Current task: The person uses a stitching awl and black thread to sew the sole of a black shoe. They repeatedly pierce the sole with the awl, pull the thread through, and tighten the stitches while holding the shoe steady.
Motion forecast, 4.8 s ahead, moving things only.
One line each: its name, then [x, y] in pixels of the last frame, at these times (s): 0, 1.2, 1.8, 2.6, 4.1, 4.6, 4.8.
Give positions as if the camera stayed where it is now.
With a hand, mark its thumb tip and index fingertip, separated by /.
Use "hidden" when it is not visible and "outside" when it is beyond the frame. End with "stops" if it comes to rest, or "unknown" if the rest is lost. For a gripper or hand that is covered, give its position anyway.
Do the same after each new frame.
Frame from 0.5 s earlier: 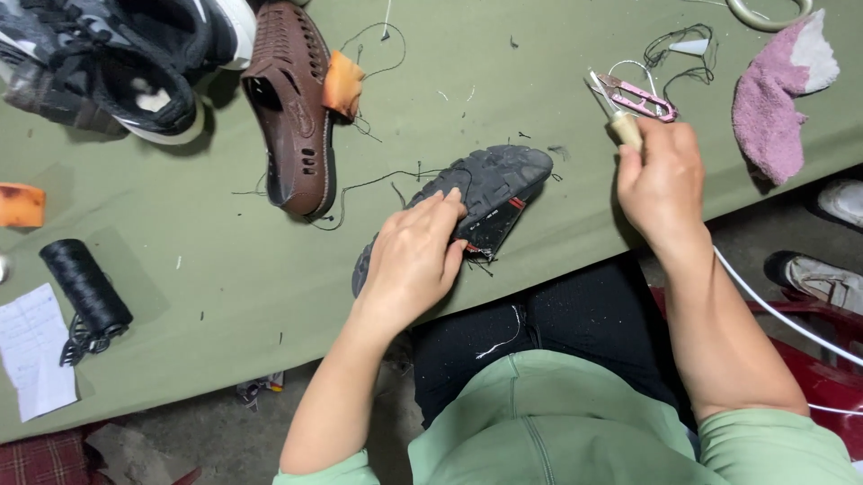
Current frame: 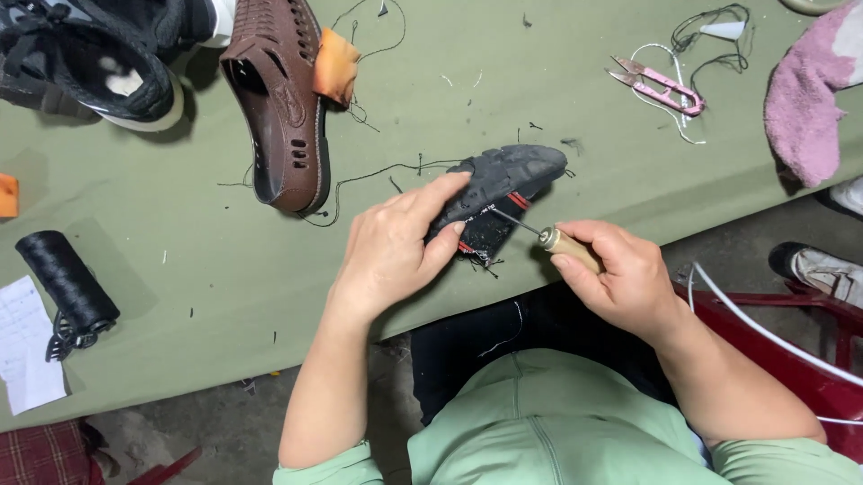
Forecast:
black sandal with red-trimmed strap: [472, 206] [470, 200] [469, 199] [468, 205] [471, 216] [479, 219] [485, 218]
wooden-handled stitching awl: [553, 241] [540, 240] [534, 242] [545, 253] [557, 265] [552, 268] [550, 271]
left hand: [455, 227]/[461, 184] [455, 216]/[458, 192] [455, 216]/[460, 192] [477, 225]/[463, 210] [492, 273]/[474, 223] [454, 252]/[459, 195] [461, 253]/[466, 198]
right hand: [562, 258]/[563, 228] [545, 257]/[548, 231] [539, 260]/[541, 233] [551, 270]/[549, 241] [567, 274]/[556, 248] [568, 281]/[547, 256] [570, 281]/[543, 260]

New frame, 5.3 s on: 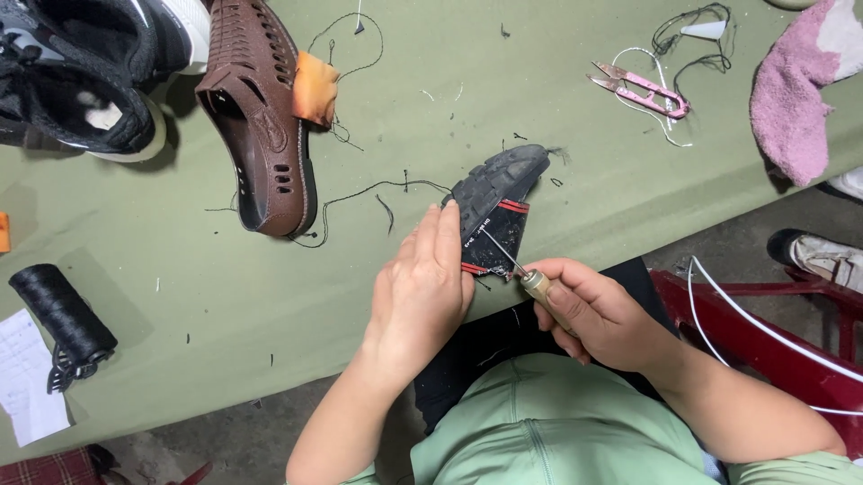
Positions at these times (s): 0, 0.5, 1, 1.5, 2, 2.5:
left hand: [452, 266]/[449, 204] [449, 266]/[455, 202] [447, 256]/[460, 208] [458, 252]/[461, 212] [456, 245]/[460, 211] [456, 244]/[459, 214]

